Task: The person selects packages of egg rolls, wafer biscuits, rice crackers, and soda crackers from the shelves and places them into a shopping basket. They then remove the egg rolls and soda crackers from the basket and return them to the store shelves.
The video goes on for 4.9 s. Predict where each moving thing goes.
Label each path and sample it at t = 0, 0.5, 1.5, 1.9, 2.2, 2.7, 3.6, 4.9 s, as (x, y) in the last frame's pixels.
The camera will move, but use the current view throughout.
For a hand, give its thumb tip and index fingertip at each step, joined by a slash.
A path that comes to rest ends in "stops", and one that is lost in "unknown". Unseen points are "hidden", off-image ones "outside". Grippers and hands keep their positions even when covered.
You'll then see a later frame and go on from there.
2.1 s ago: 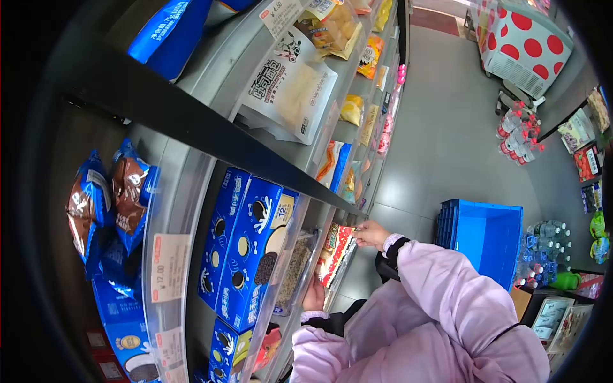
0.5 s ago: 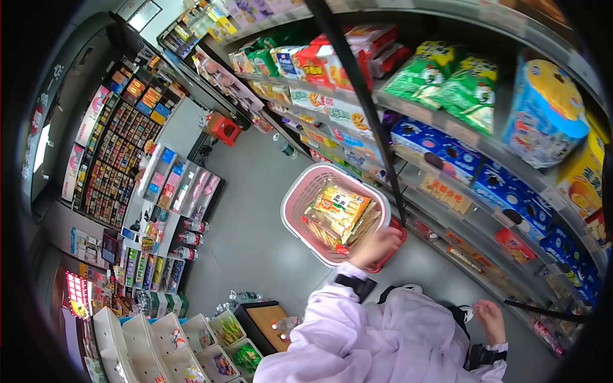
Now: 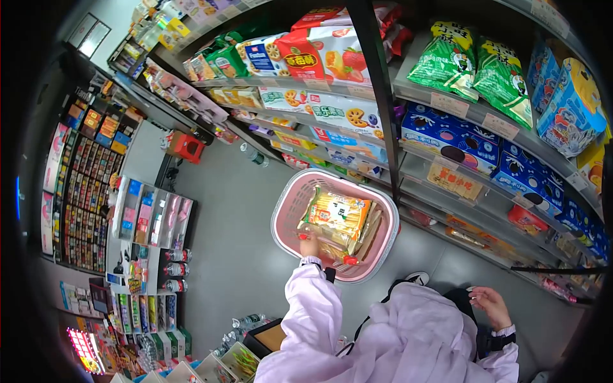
red-edged bag of round rice crackers: (329, 245) (314, 236) (537, 315) (545, 319) (555, 317) (542, 308) (552, 262) (549, 257)
left hand: (313, 232)/(311, 237) (300, 245)/(301, 248) (518, 304)/(520, 292) (541, 312)/(542, 305) (548, 314)/(554, 310) (538, 291)/(536, 283) (546, 249)/(547, 242) (512, 299)/(515, 290)
right hand: (479, 296)/(475, 291) (417, 289)/(416, 260) (522, 348)/(526, 324) (539, 342)/(548, 337) (548, 328)/(562, 313) (542, 315)/(539, 311) (557, 270)/(560, 267) (518, 319)/(522, 308)

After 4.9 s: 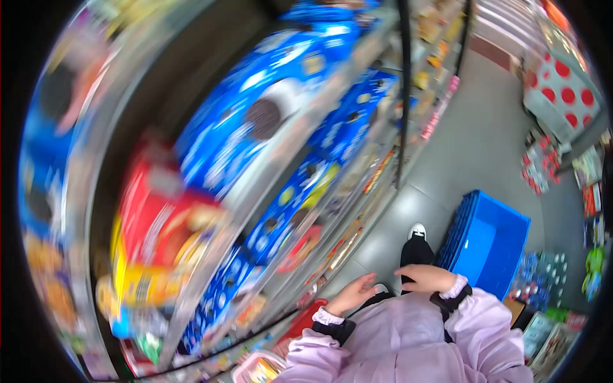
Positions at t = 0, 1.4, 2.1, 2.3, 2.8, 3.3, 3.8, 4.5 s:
orange and green bag of long rice crackers: (265, 371) (265, 377) outside outside (285, 372) (399, 308) (379, 247) (352, 226)
left hand: (375, 290)/(373, 273) outside/(278, 382) outside outside outside/(246, 377) (364, 348)/(377, 332) (378, 271)/(379, 266) (339, 223)/(335, 220)
right hand: (403, 288)/(397, 272) outside/(279, 380) outside outside (309, 371)/(297, 356) (443, 243)/(423, 258) (402, 261)/(398, 248) (364, 198)/(359, 190)

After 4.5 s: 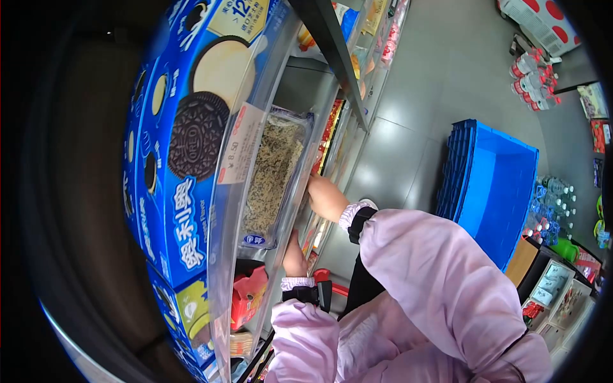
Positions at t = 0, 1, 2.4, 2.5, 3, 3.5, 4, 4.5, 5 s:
orange and green bag of long rice crackers: (312, 228) (304, 202) stops
cream bag of Soda Emperor crackers: outside outside (301, 368) (300, 371) outside outside outside (381, 346) (338, 314)
left hand: (293, 229)/(288, 223) (349, 346)/(344, 335) (298, 382)/(301, 379) (299, 381)/(302, 377) outside outside outside (363, 379)/(364, 358) (335, 341)/(337, 327)
right hand: (314, 192)/(303, 182) (409, 328)/(402, 319) (312, 370)/(314, 365) (309, 378)/(311, 374) outside outside outside/(358, 381) (402, 359)/(387, 338) (366, 340)/(355, 311)

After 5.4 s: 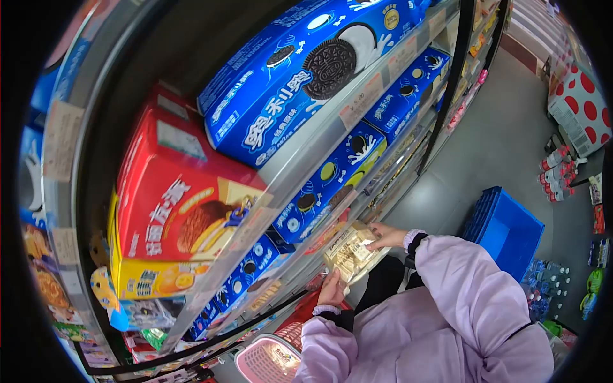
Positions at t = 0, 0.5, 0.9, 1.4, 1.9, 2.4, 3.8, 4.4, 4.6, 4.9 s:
cream bag of Soda Emperor crackers: (352, 252) (344, 237) (344, 238) hidden hidden hidden hidden hidden hidden hidden
cream bag of Soda Emperor crackers: (283, 357) (283, 357) (283, 357) (283, 357) (283, 357) (283, 357) (284, 352) (268, 367) (258, 376) outside
left hand: (337, 270)/(341, 264) (332, 245)/(328, 241) (329, 248)/(326, 243) (332, 241)/(330, 236) (340, 296)/(336, 285) (337, 358)/(333, 349) (284, 362)/(289, 362) (273, 374)/(274, 366) outside/(268, 375) outside
right hand: (367, 250)/(365, 232) (343, 226)/(339, 215) (359, 231)/(356, 225) (359, 222)/(351, 213) (405, 285)/(403, 270) (409, 326)/(403, 312) (303, 347)/(305, 341) (269, 375)/(270, 371) outside/(261, 381) outside

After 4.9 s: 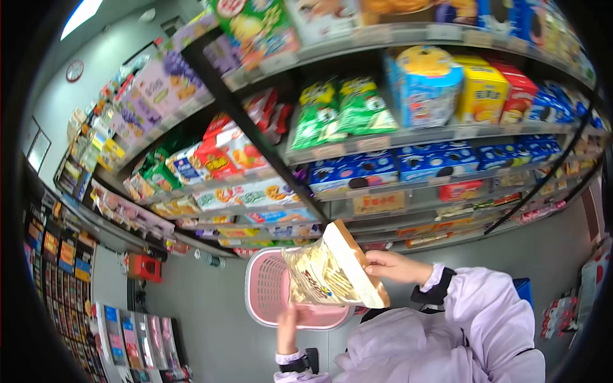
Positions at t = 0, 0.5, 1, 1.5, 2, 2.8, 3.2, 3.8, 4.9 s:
cream bag of Soda Emperor crackers: (332, 271) (461, 290) (466, 279) (447, 271) (417, 232) hidden hidden hidden hidden
left hand: (291, 304)/(305, 304) (437, 291)/(443, 269) (458, 268)/(458, 262) (429, 265)/(431, 266) (404, 226)/(402, 222) (393, 222)/(389, 216) (411, 259)/(406, 253) (426, 300)/(421, 291) (318, 299)/(315, 298)
right hand: (366, 271)/(361, 270) (493, 272)/(482, 274) (514, 274)/(499, 271) (466, 280)/(462, 269) (431, 232)/(432, 220) (428, 216)/(425, 209) (451, 256)/(449, 249) (466, 296)/(462, 291) (325, 281)/(326, 272)

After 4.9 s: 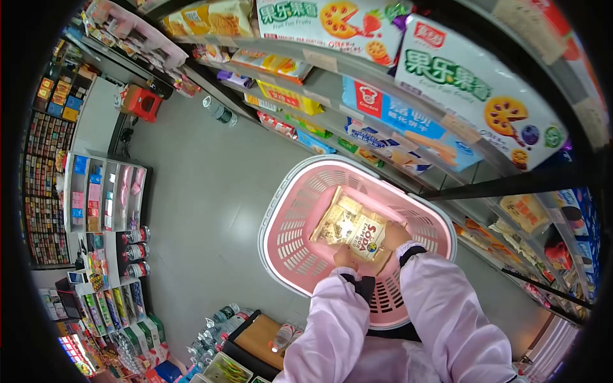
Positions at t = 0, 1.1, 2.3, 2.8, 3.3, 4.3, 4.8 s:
cream bag of Soda Emperor crackers: (353, 230) (378, 272) (537, 315) (491, 294) (488, 265) (477, 220) (465, 200)
left hand: (355, 252)/(350, 248) (336, 292)/(356, 272) (507, 333)/(518, 308) (482, 302)/(480, 294) (491, 267)/(486, 262) (478, 240)/(467, 228) (482, 212)/(475, 198)
right hand: (383, 240)/(389, 226) (412, 315)/(426, 273) (540, 321)/(543, 312) (503, 320)/(492, 314) (495, 291)/(490, 285) (498, 224)/(494, 218) (487, 217)/(487, 209)

